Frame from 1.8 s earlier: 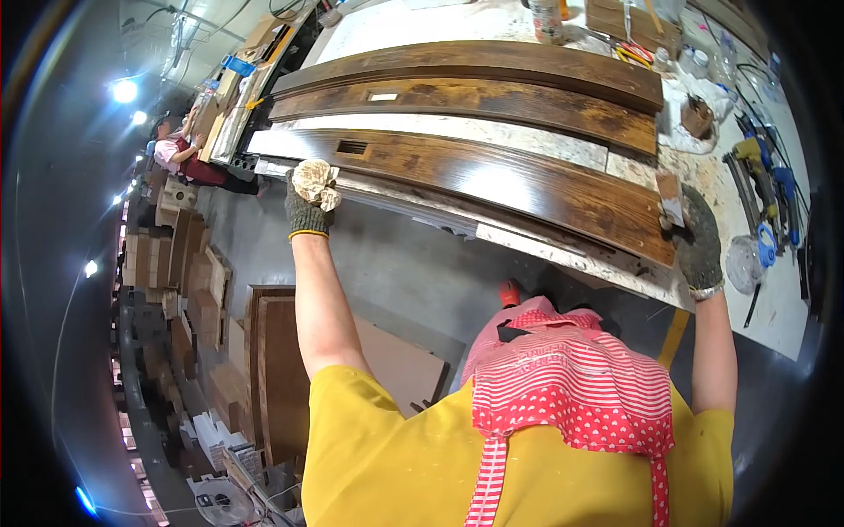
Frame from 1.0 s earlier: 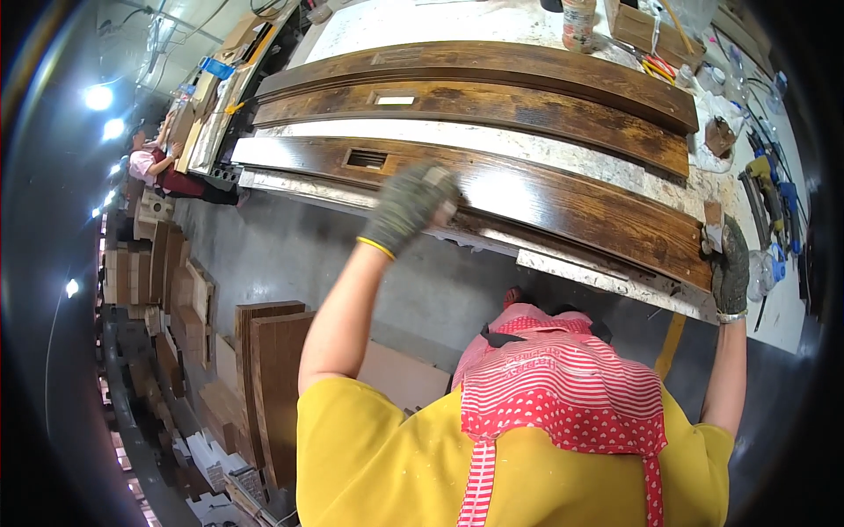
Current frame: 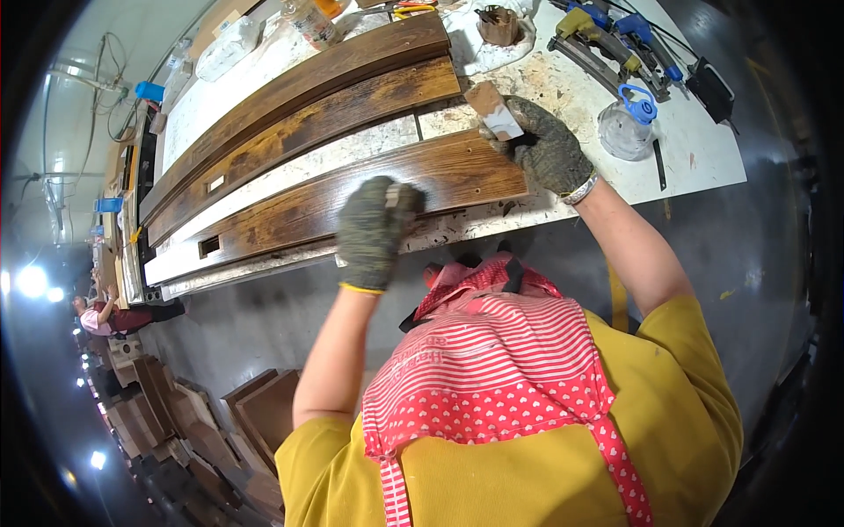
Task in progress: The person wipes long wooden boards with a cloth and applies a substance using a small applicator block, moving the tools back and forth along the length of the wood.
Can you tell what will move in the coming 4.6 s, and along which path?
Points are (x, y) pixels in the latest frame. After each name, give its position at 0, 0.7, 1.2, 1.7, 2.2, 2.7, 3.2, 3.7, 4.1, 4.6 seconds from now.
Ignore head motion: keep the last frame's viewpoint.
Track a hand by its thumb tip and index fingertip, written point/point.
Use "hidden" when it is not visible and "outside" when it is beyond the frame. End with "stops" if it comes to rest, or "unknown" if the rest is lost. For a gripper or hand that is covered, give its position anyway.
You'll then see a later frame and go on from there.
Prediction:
stained wiping cloth: (396, 200) (241, 231) (243, 217) (314, 205) (341, 139) (386, 54) (555, 190) (441, 134) (276, 179) (184, 221)
small applicator block: (493, 111) (499, 125) (475, 168) (451, 194) (437, 232) (532, 179) (615, 156) (615, 155) (498, 110) (521, 112)
long slotted wooden board: (251, 231) (290, 219) (271, 230) (248, 237) (239, 235) stops
left hand: (403, 198)/(389, 191) (200, 226)/(228, 208) (229, 208)/(224, 202) (307, 173)/(301, 167) (510, 140)/(510, 124) (360, 15)/(392, 18) (539, 196)/(543, 161) (430, 102)/(428, 78) (262, 179)/(256, 174) (181, 212)/(179, 206)
right hand: (513, 121)/(495, 104) (521, 120)/(491, 111) (487, 174)/(473, 154) (466, 200)/(455, 184) (460, 231)/(444, 219) (561, 180)/(526, 167) (629, 165)/(605, 142) (633, 165)/(610, 148) (526, 122)/(505, 104) (537, 130)/(524, 106)

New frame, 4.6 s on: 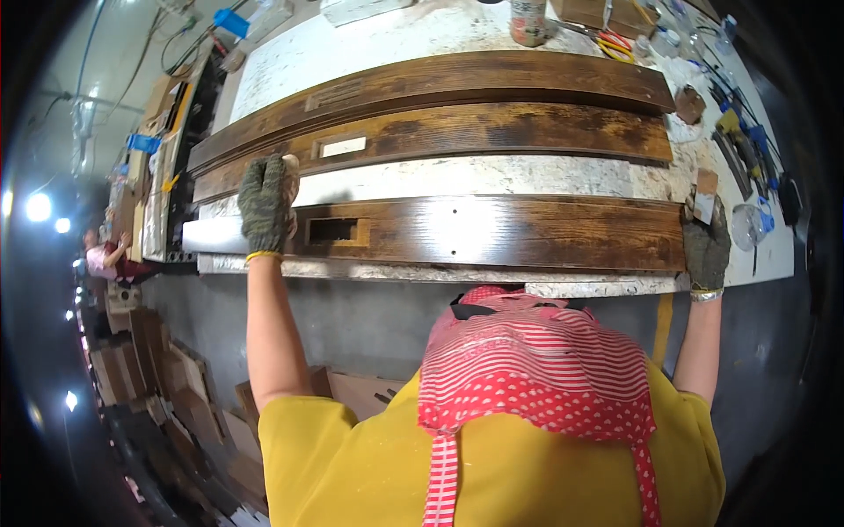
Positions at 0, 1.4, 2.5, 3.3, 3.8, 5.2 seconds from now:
stained wiping cloth: (290, 184) (443, 198) hidden (272, 266) hidden (629, 124)
small applicator block: (704, 196) (688, 218) (740, 217) (747, 191) (750, 218) (712, 196)
long slotted wooden board: (389, 231) (427, 235) (386, 231) (361, 209) (377, 235) (531, 192)
left hand: (290, 171)/(286, 162) (434, 208)/(470, 187) (338, 218)/(338, 202) (332, 220)/(327, 204) (346, 263)/(342, 224) (652, 92)/(635, 88)
right hand: (713, 216)/(707, 192) (679, 233)/(686, 215) (737, 235)/(737, 217) (748, 212)/(732, 194) (750, 227)/(738, 208) (722, 203)/(709, 194)

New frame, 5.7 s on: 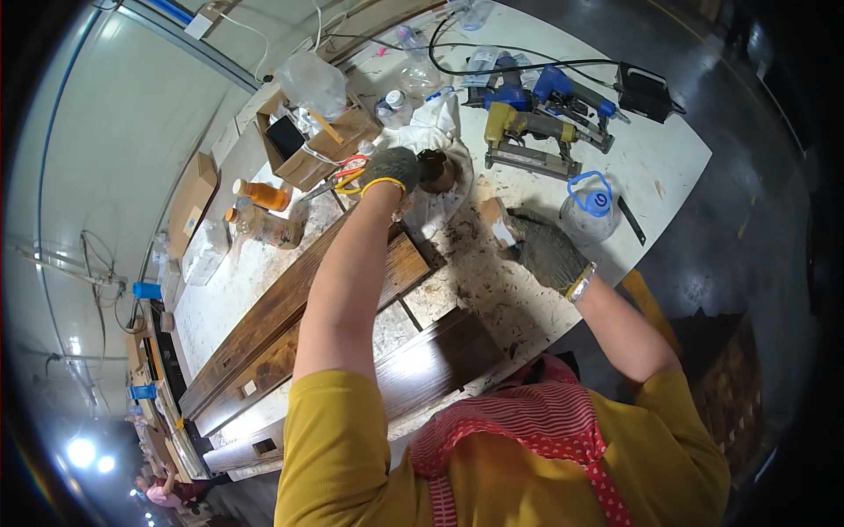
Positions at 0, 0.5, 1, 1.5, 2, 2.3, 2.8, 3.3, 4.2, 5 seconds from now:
stained wiping cloth: (406, 211) (390, 227) (405, 241) (408, 244) (410, 241) (392, 225) (398, 222) (401, 222) (331, 311) (329, 442)
small applicator block: (498, 223) (449, 173) (447, 177) (449, 176) (450, 177) (453, 177) (429, 162) (446, 162) (530, 278) (517, 328)
long slotted wooden board: (281, 439) (281, 439) (281, 439) (281, 439) (281, 439) (281, 439) (281, 439) (281, 439) (281, 439) (346, 416)
small stain brush: (425, 161) (409, 163) (423, 170) (425, 170) (419, 168) (409, 170) (408, 167) (420, 159) (411, 168) (411, 168)
left hand: (418, 166)/(407, 166) (387, 178)/(390, 179) (398, 181)/(403, 189) (400, 184)/(401, 191) (400, 182)/(402, 190) (397, 178)/(386, 185) (399, 168)/(394, 172) (410, 161)/(402, 162) (324, 258)/(330, 250) (338, 409)/(337, 401)
right hand: (509, 224)/(497, 217) (456, 163)/(450, 167) (453, 163)/(442, 156) (457, 163)/(446, 162) (457, 162)/(445, 160) (459, 163)/(450, 162) (427, 173)/(427, 161) (452, 174)/(448, 156) (529, 293)/(525, 260) (529, 335)/(515, 309)

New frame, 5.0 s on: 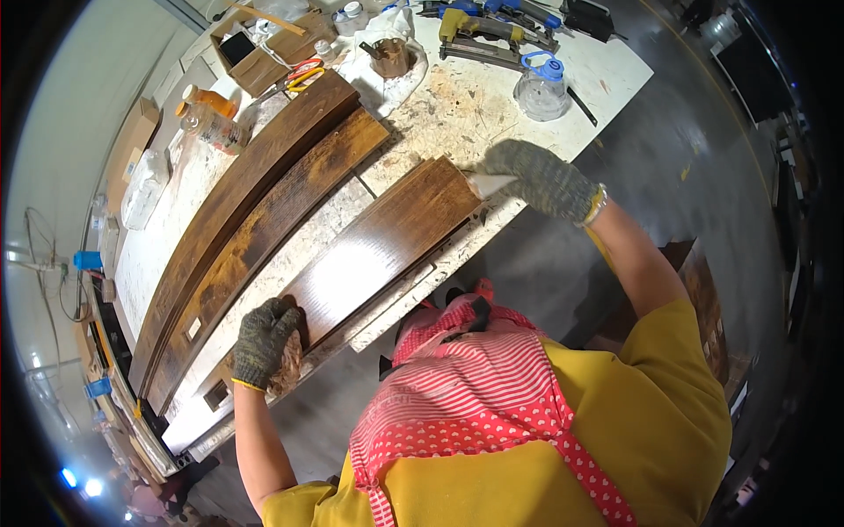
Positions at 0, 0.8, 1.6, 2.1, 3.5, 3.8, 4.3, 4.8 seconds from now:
stained wiping cloth: (287, 362) (250, 366) (229, 385) (231, 381) (196, 419) (196, 420) (197, 421) (186, 442)
small applicator block: (488, 186) (479, 240) (440, 244) (343, 335) (317, 351) (287, 371) (253, 397) (227, 416)
long slotted wooden board: (303, 323) (268, 344) (244, 360) (243, 364) (224, 390) stops
left hand: (294, 316)/(291, 310) (219, 321)/(224, 319) (198, 354)/(201, 352) (200, 352)/(203, 348) (169, 402)/(170, 396) (171, 403)/(169, 395) (170, 403)/(170, 396) (168, 419)/(169, 414)
right hand: (501, 192)/(483, 165) (474, 257)/(485, 222) (434, 257)/(440, 231) (341, 344)/(331, 326) (313, 356)/(314, 344) (292, 374)/(289, 362) (262, 408)/(256, 394) (233, 424)/(224, 413)

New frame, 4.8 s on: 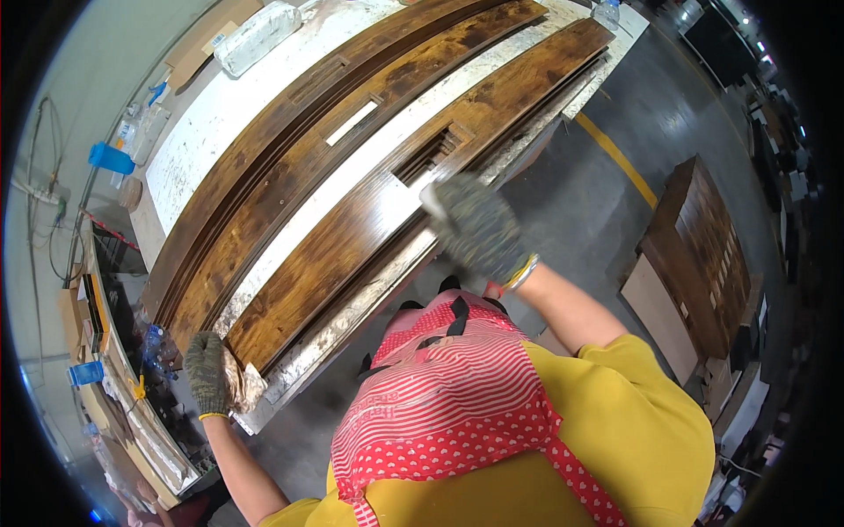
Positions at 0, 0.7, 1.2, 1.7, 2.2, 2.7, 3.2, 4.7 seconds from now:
stained wiping cloth: (243, 385) (248, 386) (231, 401) (215, 422) (204, 427) (203, 426) (204, 435) hidden
small applicator block: (433, 200) (379, 258) (348, 283) (290, 351) (271, 364) (244, 391) (228, 416) (210, 425)
left hand: (214, 339)/(214, 336) (222, 339)/(223, 343) (216, 355)/(215, 350) (212, 382)/(211, 379) (206, 390)/(204, 387) (207, 394)/(208, 388) (198, 399)/(196, 390) (271, 406)/(266, 391)
right hand: (435, 221)/(436, 187) (393, 270)/(386, 237) (356, 296)/(348, 269) (298, 367)/(290, 339) (283, 379)/(275, 355) (259, 407)/(244, 386) (239, 427)/(227, 417) (212, 417)/(207, 417)

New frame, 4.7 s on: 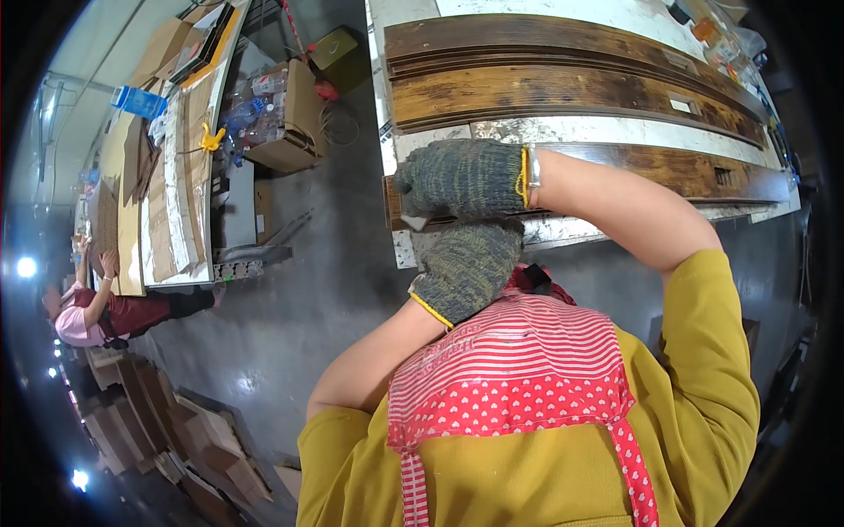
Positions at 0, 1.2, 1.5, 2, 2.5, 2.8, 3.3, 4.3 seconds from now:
stained wiping cloth: hidden hidden hidden (506, 220) (490, 211) (547, 186) (640, 186) (713, 184)
small applicator block: (413, 219) (572, 142) (509, 141) (595, 139) hidden hidden hidden hidden
left hand: (509, 249)/(507, 230) (503, 244)/(500, 229) (495, 241)/(492, 219) (562, 183)/(553, 167) (540, 168)/(520, 156) (583, 172)/(566, 160) (663, 180)/(647, 171) (717, 169)/(711, 162)
right hand: (434, 211)/(420, 207) (565, 147)/(564, 139) (528, 151)/(531, 145) (611, 151)/(612, 151) (687, 156)/(687, 156) (732, 162)/(732, 162) (741, 164)/(740, 164) (764, 164)/(761, 163)

